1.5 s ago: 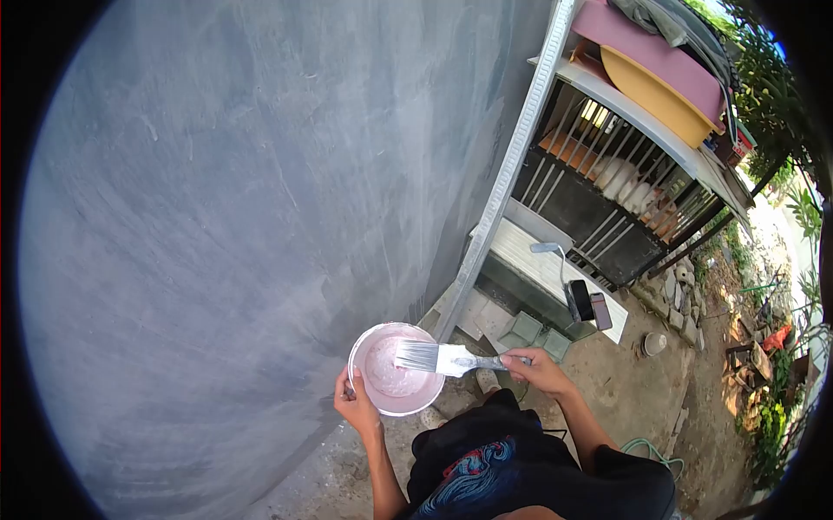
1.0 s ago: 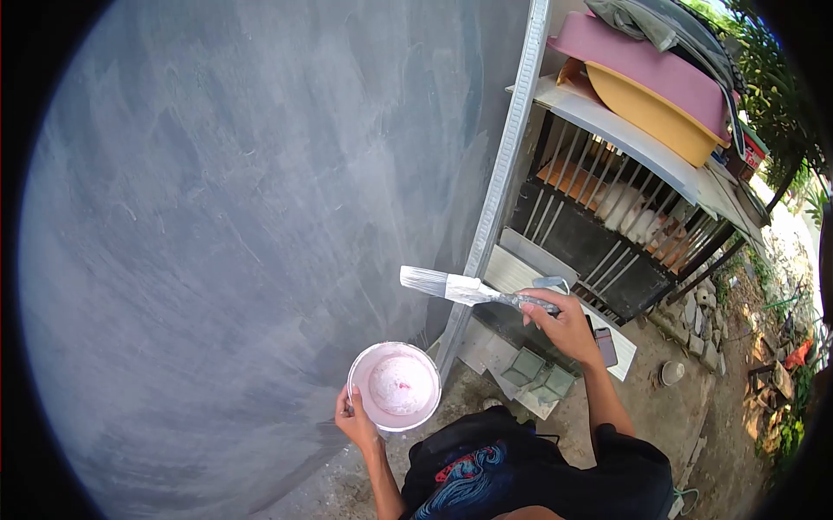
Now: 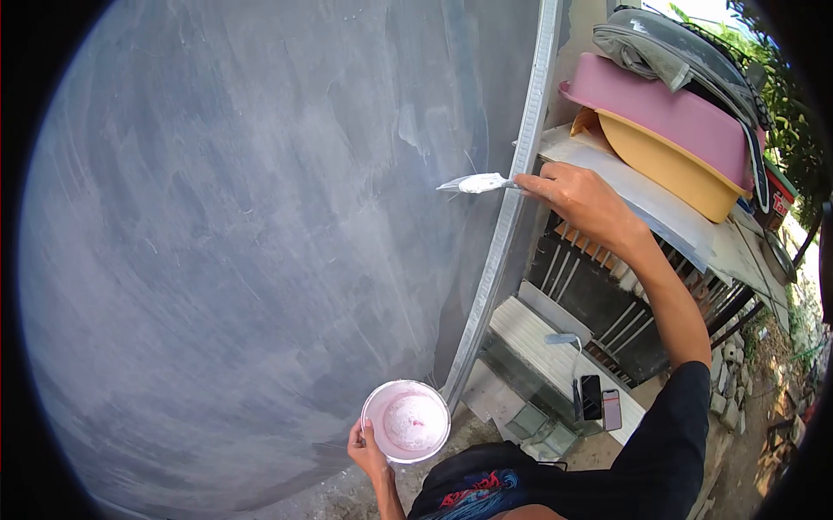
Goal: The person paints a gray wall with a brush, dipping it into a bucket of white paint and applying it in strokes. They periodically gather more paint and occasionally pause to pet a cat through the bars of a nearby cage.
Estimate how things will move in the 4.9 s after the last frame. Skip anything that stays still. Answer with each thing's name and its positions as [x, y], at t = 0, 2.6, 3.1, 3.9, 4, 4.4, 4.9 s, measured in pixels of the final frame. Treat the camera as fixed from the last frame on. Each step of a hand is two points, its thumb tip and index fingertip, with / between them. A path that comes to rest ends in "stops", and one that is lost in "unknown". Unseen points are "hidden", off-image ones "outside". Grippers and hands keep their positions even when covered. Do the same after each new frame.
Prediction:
small plastic paint bucket: [406, 421] hidden [399, 400] [398, 408] [394, 408] [397, 411] [387, 425]
paintbrush with gray handle: [487, 183] hidden [460, 146] [410, 32] [415, 103] outside [412, 158]

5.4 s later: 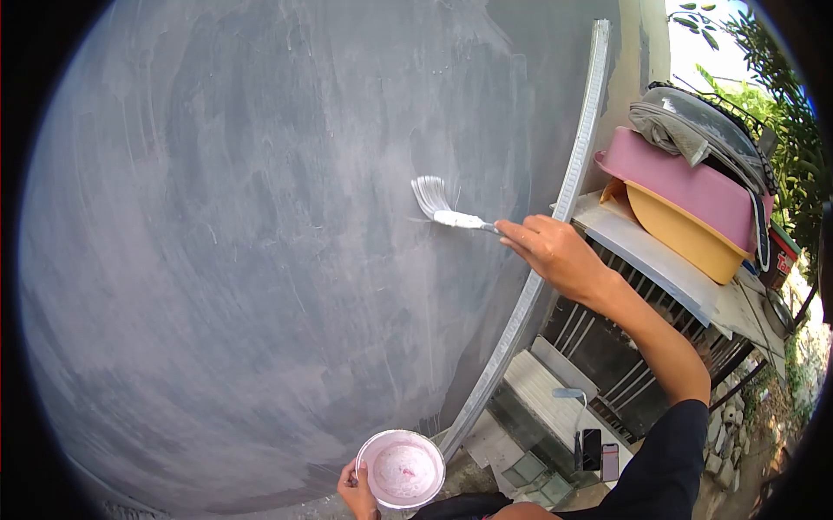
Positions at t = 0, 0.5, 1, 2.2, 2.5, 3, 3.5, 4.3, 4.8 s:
small plastic paint bucket: [400, 469] [403, 475] [406, 478] [329, 437] [317, 435] [315, 426] [340, 406] [392, 417] [390, 429]
paintbrush with gray handle: [462, 221] [501, 166] [484, 170] [366, 441] [345, 443] [338, 441] [367, 422] [475, 187] [458, 258]
left hand: [361, 463]/[358, 460] [363, 471]/[361, 467] [367, 475]/[363, 469] [285, 430]/[277, 419] [282, 437]/[270, 422] [292, 438]/[277, 421] [321, 426]/[305, 410] [348, 418]/[343, 410] [347, 429]/[342, 423]
right hand: [513, 243]/[504, 224] [546, 213]/[542, 188] [529, 199]/[524, 177] [443, 443]/[402, 438] [398, 451]/[365, 445] [391, 454]/[363, 445] [422, 440]/[396, 430] [531, 187]/[525, 170] [514, 289]/[497, 273]

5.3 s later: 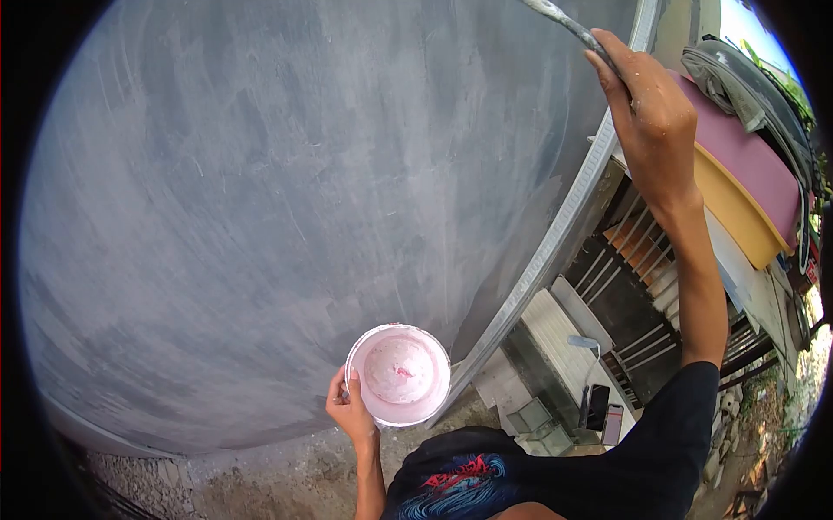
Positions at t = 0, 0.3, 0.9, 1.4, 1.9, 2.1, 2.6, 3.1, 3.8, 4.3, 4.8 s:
small plastic paint bucket: [398, 374] [380, 385] [381, 390] [385, 389] [383, 388] [379, 388] [375, 388] [376, 390] [454, 426] [505, 507] outside
paintbrush with gray handle: [552, 12] [475, 233] [499, 180] [534, 73] [486, 144] [506, 70] [461, 272] [455, 292] [467, 446] outside outside
left hand: [352, 372]/[348, 364] [337, 384]/[334, 377] [339, 386]/[337, 379] [341, 386]/[340, 380] [340, 387]/[339, 382] [338, 388]/[337, 383] [337, 387]/[335, 384] [340, 384]/[339, 382] [432, 404]/[431, 400] [490, 488]/[488, 479] outside/[546, 511]
right hand: [584, 82]/[586, 52] [536, 255]/[516, 236] [560, 204]/[547, 182] [576, 133]/[582, 112] [531, 167]/[536, 152] [531, 130]/[528, 102] [499, 291]/[487, 276] [481, 321]/[480, 308] [488, 461]/[488, 456] outside outside

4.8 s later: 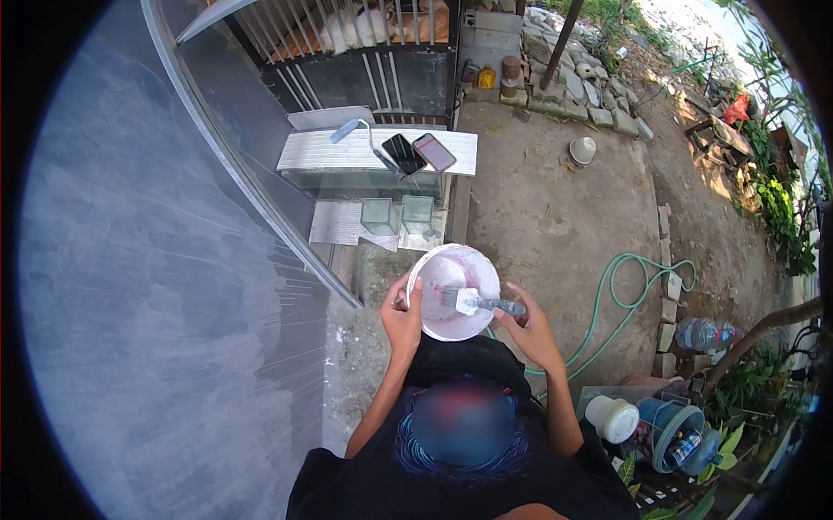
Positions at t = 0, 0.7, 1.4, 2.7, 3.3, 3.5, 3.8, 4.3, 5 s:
small plastic paint bucket: [453, 291] [528, 185] [567, 167] [584, 182] stops
paintbrush with gray handle: [474, 302] [546, 204] [582, 186] [597, 203] stops
left hand: [418, 284]/[412, 275] [498, 167]/[493, 160] [387, 35]/[376, 34] [384, 16]/[389, 19] [377, 22]/[383, 25] [377, 22]/[383, 25] [378, 23]/[384, 25] [378, 23]/[385, 25] [373, 27]/[380, 30]
right hand: [496, 314]/[508, 287] [558, 203]/[569, 197] [593, 184]/[604, 183] [609, 201]/[619, 202] [606, 197]/[615, 199] [605, 195]/[615, 197] [605, 197]/[615, 197] stops

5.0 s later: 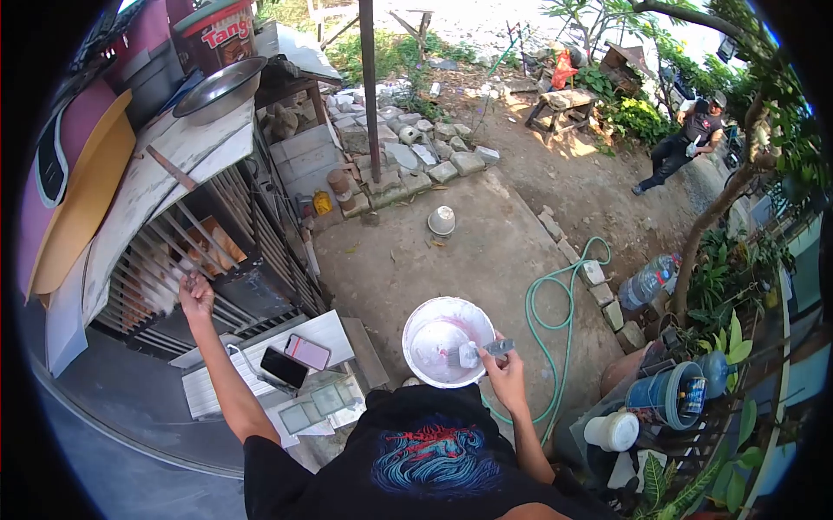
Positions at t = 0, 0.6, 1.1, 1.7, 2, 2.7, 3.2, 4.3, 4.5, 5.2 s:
small plastic paint bucket: [448, 342] [449, 346] [447, 345] [440, 341] [434, 341] [434, 342] [435, 339] [411, 335] [378, 332] [306, 357]
paintbrush with gray handle: [475, 354] [475, 357] [472, 357] [466, 353] [460, 352] [460, 350] [460, 350] [438, 342] [405, 331] [317, 329]
left hand: [184, 273]/[190, 274] [185, 275]/[192, 277] [186, 278]/[194, 279] [186, 279]/[194, 283] [185, 284]/[194, 287] [186, 279]/[195, 280] [185, 279]/[196, 282] [198, 327]/[203, 312] [278, 356]/[287, 346] [299, 396]/[281, 395]
right hand: [483, 351]/[494, 333] [482, 357]/[492, 338] [481, 353]/[490, 334] [473, 349]/[482, 330] [469, 346]/[477, 328] [467, 346]/[477, 327] [468, 345]/[477, 326] [445, 336]/[450, 316] [411, 321]/[411, 302] [327, 318]/[305, 301]

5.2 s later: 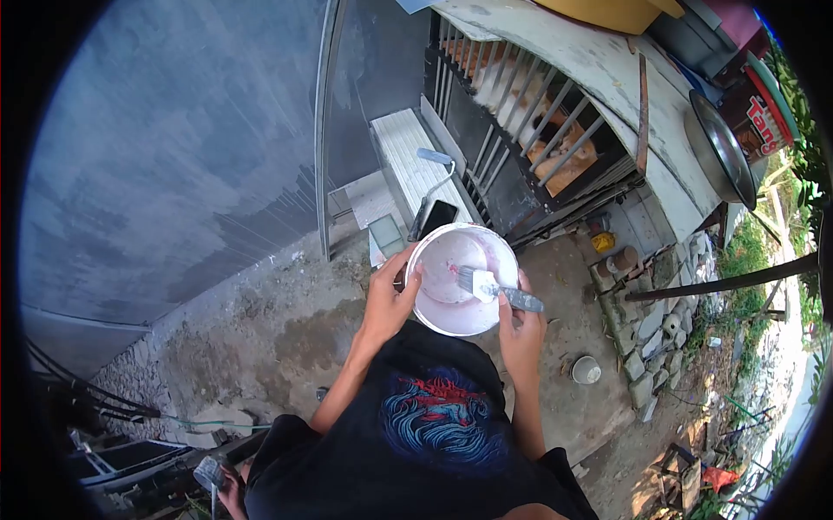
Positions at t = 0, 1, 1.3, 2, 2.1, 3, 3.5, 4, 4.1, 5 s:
small plastic paint bucket: [462, 278] [392, 311] [311, 316] [180, 350] [178, 351] [165, 259] [167, 264] [164, 273] [163, 277] [172, 290]
paintbrush with gray handle: [492, 289] [396, 340] [353, 324] [196, 322] [197, 323] [181, 229] [181, 255] [218, 240] [231, 239] [247, 236]
left hand: [419, 269]/[419, 248] [370, 339]/[358, 312] [295, 344]/[276, 322] [168, 365]/[164, 359] [168, 368]/[165, 362] [152, 271]/[152, 268] [155, 272]/[155, 269] [151, 280]/[151, 278] [150, 283]/[151, 281] [158, 294]/[160, 293]
right hand: [504, 299]/[521, 276] [415, 354]/[399, 337] [386, 318]/[387, 308] [209, 310]/[212, 308] [208, 307]/[211, 306] [191, 214]/[195, 213] [186, 254]/[194, 254] [219, 251]/[227, 257] [231, 247]/[237, 254] [245, 242]/[250, 250]

